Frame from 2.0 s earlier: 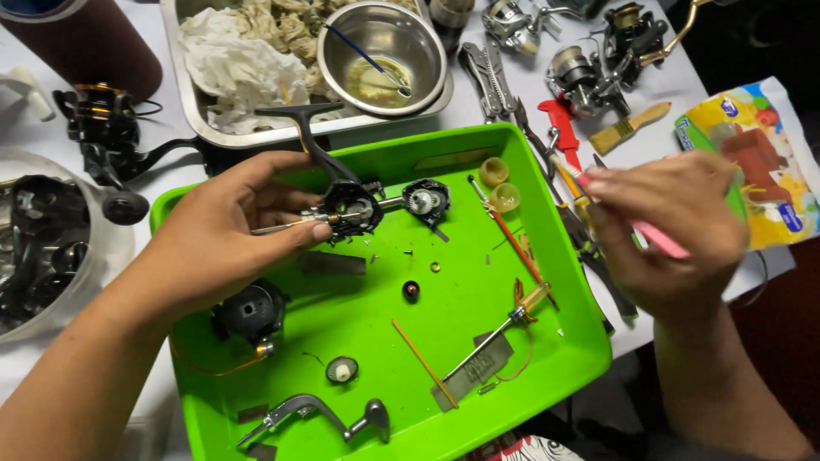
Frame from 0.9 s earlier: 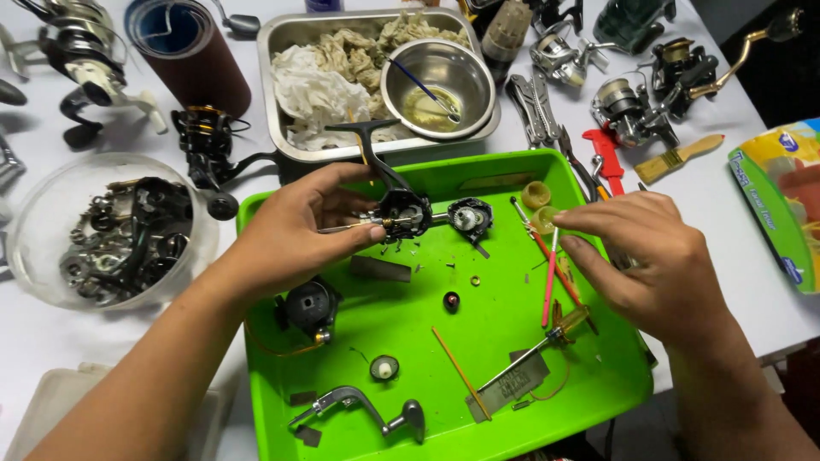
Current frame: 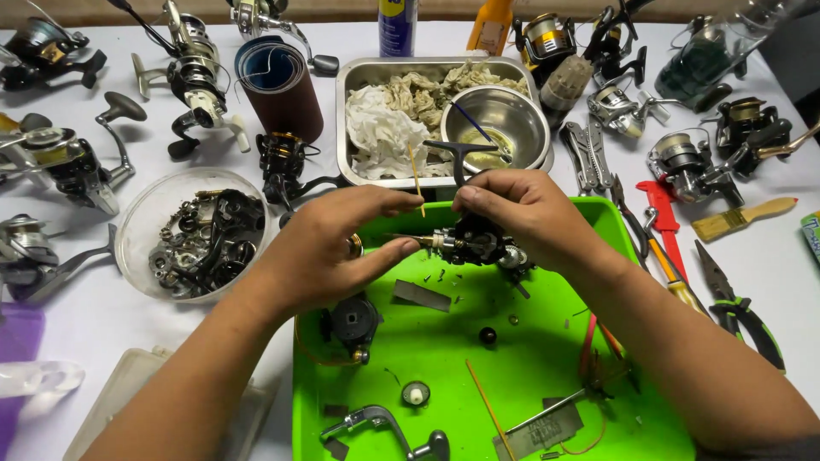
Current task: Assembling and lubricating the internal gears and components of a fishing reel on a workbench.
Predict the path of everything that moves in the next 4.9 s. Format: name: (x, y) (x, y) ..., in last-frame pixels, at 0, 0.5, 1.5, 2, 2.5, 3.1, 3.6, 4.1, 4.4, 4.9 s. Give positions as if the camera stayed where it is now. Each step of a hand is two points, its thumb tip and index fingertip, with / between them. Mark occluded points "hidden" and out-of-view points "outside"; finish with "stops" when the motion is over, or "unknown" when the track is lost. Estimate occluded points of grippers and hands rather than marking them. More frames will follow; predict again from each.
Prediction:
left hand: (415, 250)/(420, 207) (428, 258)/(424, 242) (429, 253)/(421, 246) (426, 253)/(421, 246) (425, 251)/(415, 246) (422, 257)/(418, 243) (419, 246)/(416, 244) (415, 239)/(402, 242) stops
right hand: (463, 193)/(456, 212) (455, 205)/(449, 220) (453, 205)/(450, 224) (452, 205)/(450, 221) (452, 205)/(450, 222) (455, 205)/(449, 218) (455, 204)/(449, 218) stops

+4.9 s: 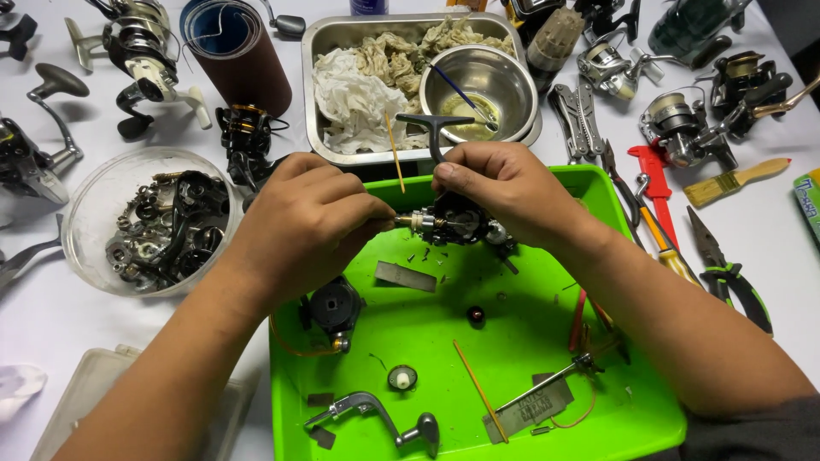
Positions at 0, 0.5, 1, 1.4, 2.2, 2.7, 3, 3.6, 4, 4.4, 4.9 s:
black open fishing reel body: (455, 216) (453, 209) (438, 236) (439, 236) (428, 221) (430, 218) (433, 217) (433, 220) (436, 226) (435, 234) (432, 236)
left hand: (391, 214)/(379, 219) (386, 213)/(398, 147) (417, 256)/(424, 179) (416, 262)/(427, 168) (403, 226)/(419, 170) (374, 199)/(422, 174) (376, 198)/(422, 175) (384, 202)/(423, 180) (390, 208)/(424, 189) (372, 189)/(392, 159) (237, 125)/(295, 88)
right hand: (438, 173)/(436, 193) (442, 162)/(425, 165) (410, 196)/(415, 202) (418, 192)/(449, 216) (436, 234)/(417, 198) (438, 240)/(427, 194) (441, 239)/(430, 193) (443, 240)/(430, 196) (440, 248)/(430, 200) (443, 256)/(430, 211) (444, 260)/(432, 216)

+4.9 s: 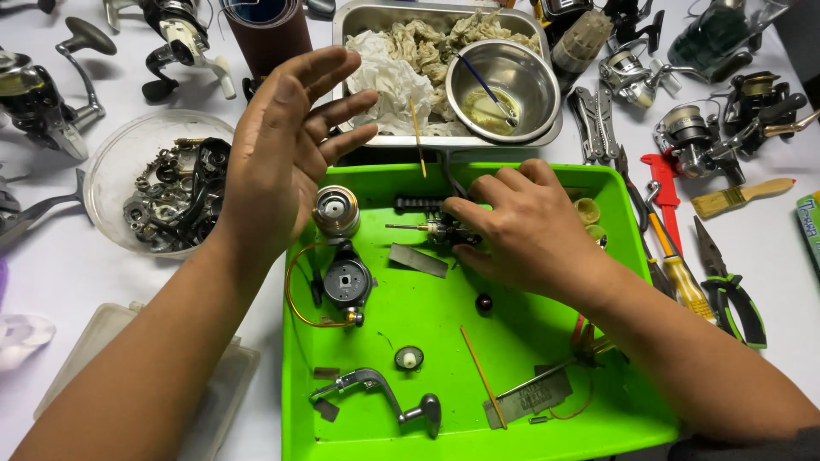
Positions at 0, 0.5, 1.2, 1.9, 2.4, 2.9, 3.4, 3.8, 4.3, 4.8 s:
black open fishing reel body: (450, 224) (451, 226) (461, 226) (456, 222) (452, 205) (447, 197) (447, 197) (449, 196) (453, 198) (456, 209)
left hand: (291, 87)/(342, 61) (312, 102)/(346, 58) (431, 210)/(430, 139) (450, 248)/(462, 223) (441, 225)/(452, 203) (433, 226)/(427, 172) (430, 224)/(428, 174) (431, 222)/(434, 171) (435, 224)/(436, 173) (438, 236)/(442, 184)
right hand: (459, 249)/(451, 204) (458, 247)/(451, 202) (457, 240)/(450, 197) (445, 241)/(445, 208) (511, 211)/(530, 134) (612, 234)/(606, 189) (587, 258)/(572, 249) (538, 364)/(570, 368) (577, 290)/(565, 255) (587, 261)/(575, 247)

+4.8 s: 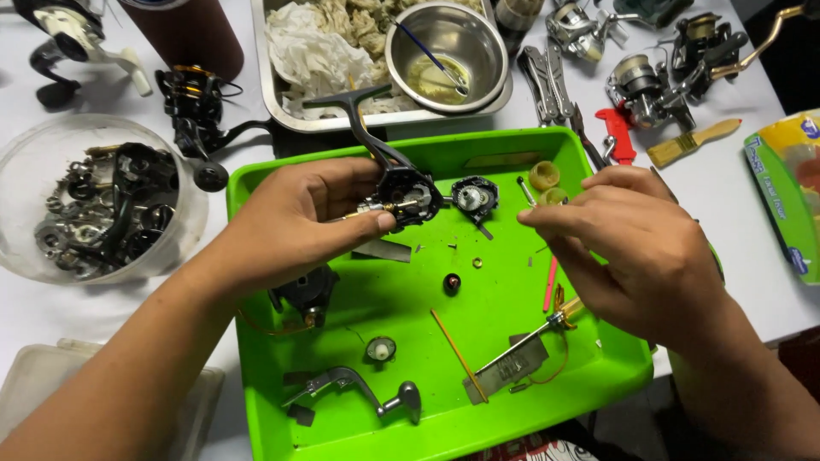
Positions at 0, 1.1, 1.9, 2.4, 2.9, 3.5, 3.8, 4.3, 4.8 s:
black open fishing reel body: (406, 193) (404, 192) (304, 90) (302, 93) (341, 116) (396, 165) (402, 173) stops
thin wooden skewer: (358, 115) (358, 115) (358, 115) (358, 115) (428, 122) (520, 132) (510, 151) (497, 168) (485, 180)
left hand: (389, 225)/(389, 168) (390, 225)/(403, 179) (288, 134)/(287, 86) (290, 132)/(294, 83) (327, 159)/(320, 99) (384, 200)/(376, 140) (391, 208)/(380, 151) (394, 208)/(387, 160) (395, 210)/(388, 160)
right hand: (544, 231)/(530, 219) (463, 362)/(478, 360) (656, 235)/(643, 220) (412, 96)/(372, 104) (380, 74)/(369, 86) (484, 156)/(487, 141) (475, 168)/(478, 150) (462, 175)/(457, 164) (447, 182)/(444, 178)

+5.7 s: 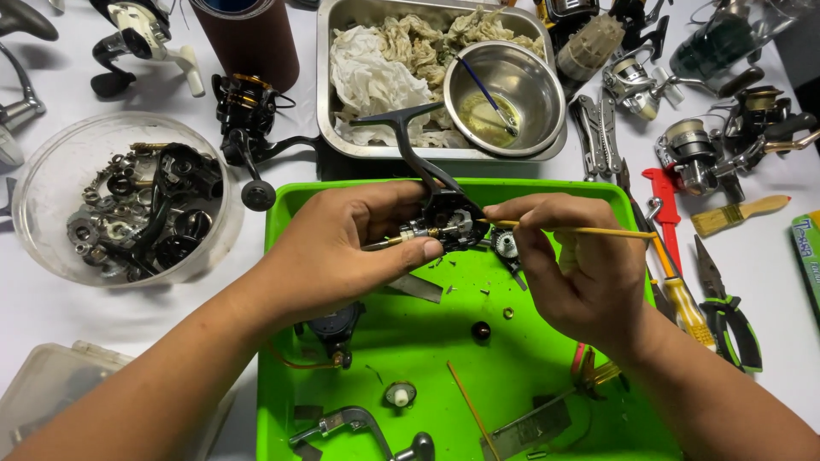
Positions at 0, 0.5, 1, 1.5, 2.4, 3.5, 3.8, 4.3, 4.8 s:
thin wooden skewer: (569, 229) (559, 238) (552, 241) (548, 240) (547, 231) (580, 189) (581, 185) (572, 170) (491, 60)
left hand: (439, 250)/(440, 190) (436, 252)/(435, 188) (434, 253)/(437, 191) (430, 255)/(433, 193) (426, 249)/(429, 189) (428, 246)/(426, 184) stops
right hand: (528, 234)/(533, 222) (522, 240)/(520, 232) (513, 237)/(512, 234) (508, 236)/(509, 231) (510, 235)/(511, 228) (534, 205)/(545, 192) (531, 197)/(545, 190) (541, 168)/(526, 155) (475, 64)/(465, 70)

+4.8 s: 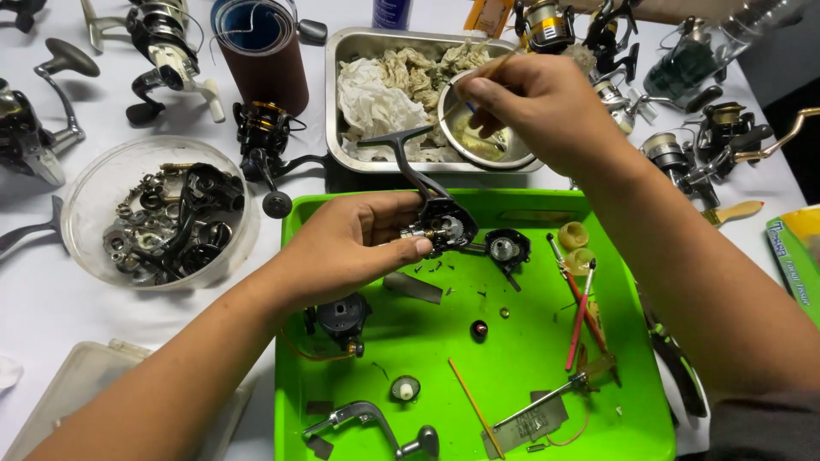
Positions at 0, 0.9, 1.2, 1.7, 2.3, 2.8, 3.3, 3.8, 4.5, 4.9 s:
thin wooden skewer: (479, 83) (435, 31) (465, 24) (551, 162) (531, 195) (525, 200) (522, 212) stops
left hand: (426, 247)/(423, 195) (424, 249)/(422, 198) (425, 249)/(423, 196) (426, 245)/(423, 193) (426, 244)/(424, 194) (424, 243)/(422, 196) (425, 243)/(425, 198) (428, 245)/(439, 202) (426, 243)/(434, 200) (427, 246)/(430, 196)
right hand: (466, 87)/(458, 93) (415, 55)/(422, 65) (442, 46)/(442, 47) (507, 196)/(507, 180) (492, 217)/(494, 200) (487, 218)/(487, 202) (484, 220)/(479, 210) (485, 220)/(481, 212) (484, 221)/(484, 215) (488, 219)/(487, 214)

